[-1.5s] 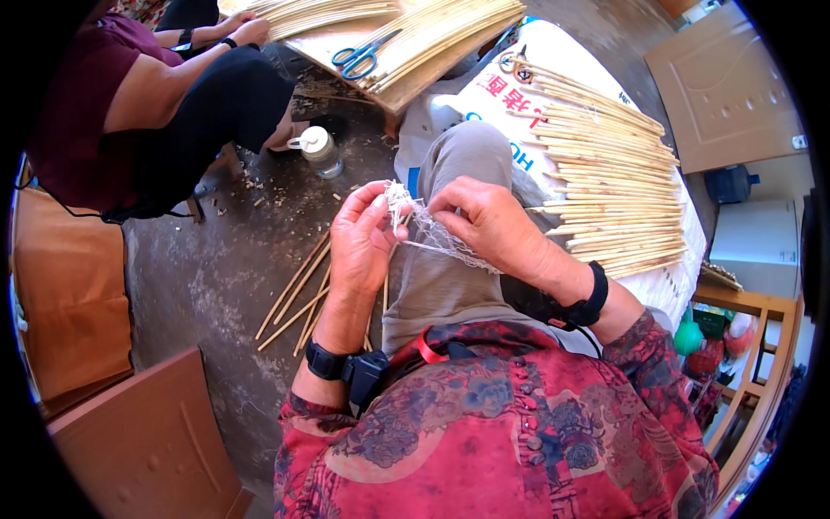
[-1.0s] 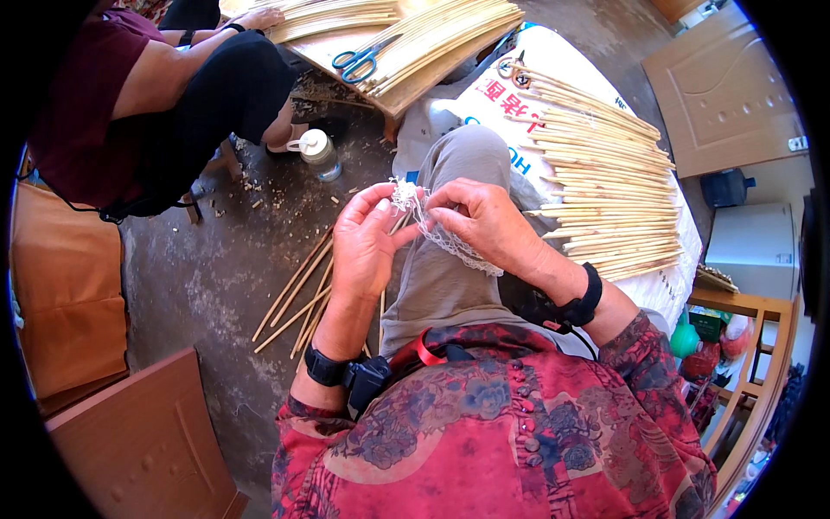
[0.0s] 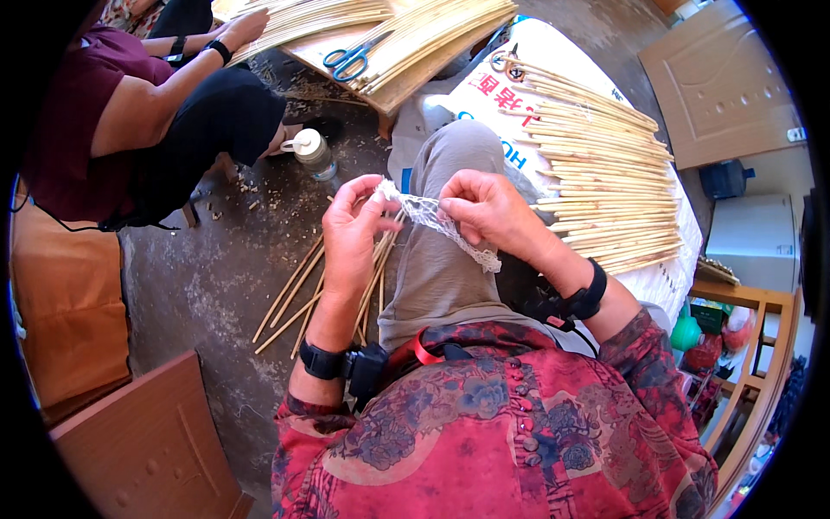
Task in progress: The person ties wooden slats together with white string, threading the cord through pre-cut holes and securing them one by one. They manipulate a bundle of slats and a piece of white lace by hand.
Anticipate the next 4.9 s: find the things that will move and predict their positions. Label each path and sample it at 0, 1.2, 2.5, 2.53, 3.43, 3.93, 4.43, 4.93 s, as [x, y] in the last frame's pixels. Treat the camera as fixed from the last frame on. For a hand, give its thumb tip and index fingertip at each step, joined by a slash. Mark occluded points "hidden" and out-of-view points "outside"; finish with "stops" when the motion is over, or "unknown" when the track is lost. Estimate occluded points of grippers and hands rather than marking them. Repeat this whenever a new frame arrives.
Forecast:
tangled white lace bundle: [429, 215] [443, 218] [465, 225] [464, 225] [490, 233] [491, 245] [486, 213] [292, 244]
length of white string: hidden hidden hidden hidden [504, 203] [609, 176] [637, 166] [578, 210]
left hand: [383, 198]/[385, 185] [410, 194]/[412, 182] [440, 196]/[439, 190] [440, 196]/[440, 189] [474, 192]/[475, 177] [482, 236]/[487, 227] [447, 215]/[450, 211] [264, 239]/[266, 231]
right hand: [446, 207]/[447, 212] [466, 219]/[469, 211] [474, 203]/[477, 200] [471, 205]/[476, 202] [507, 183]/[504, 189] [718, 131]/[705, 123] [792, 193]/[792, 195] [772, 233]/[772, 232]

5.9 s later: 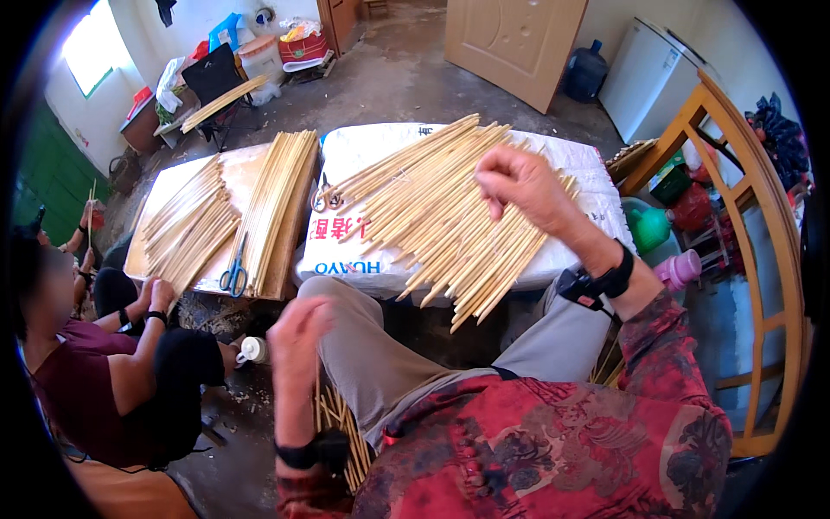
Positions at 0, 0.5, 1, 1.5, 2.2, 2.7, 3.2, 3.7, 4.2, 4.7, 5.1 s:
length of white string: [434, 208] [463, 189] [456, 184] [437, 170] [423, 161] [403, 161] [385, 173] [379, 177] stops
left hand: [324, 309]/[329, 302] [458, 191]/[472, 189] [441, 159]/[452, 160] [425, 166]/[433, 168] [416, 162]/[420, 163] [396, 162]/[400, 163] [370, 163]/[374, 164] [367, 168]/[370, 172] [369, 179]/[374, 182] stops
right hand: [480, 176]/[481, 184] [480, 197]/[480, 192] [467, 205]/[469, 201] [448, 204]/[446, 198] [430, 151]/[427, 155] [409, 154]/[407, 158] [399, 185]/[406, 184] [394, 180]/[394, 183] [392, 176]/[388, 173] [392, 184]/[383, 175] [392, 185]/[382, 175]

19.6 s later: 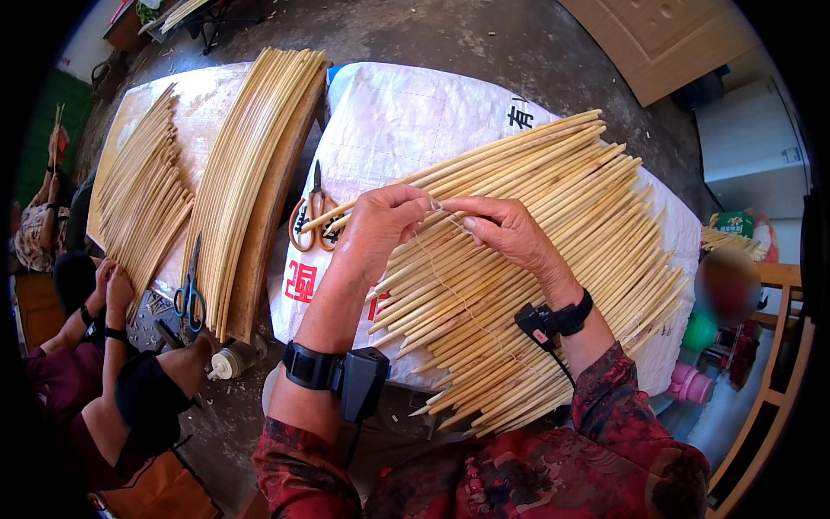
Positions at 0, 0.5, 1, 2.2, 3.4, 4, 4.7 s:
right hand: [467, 223]/[445, 204] [464, 218]/[443, 196] [465, 220]/[443, 199] [468, 212]/[453, 200] [462, 220]/[444, 201] [459, 218]/[443, 202] [450, 207]/[443, 191]

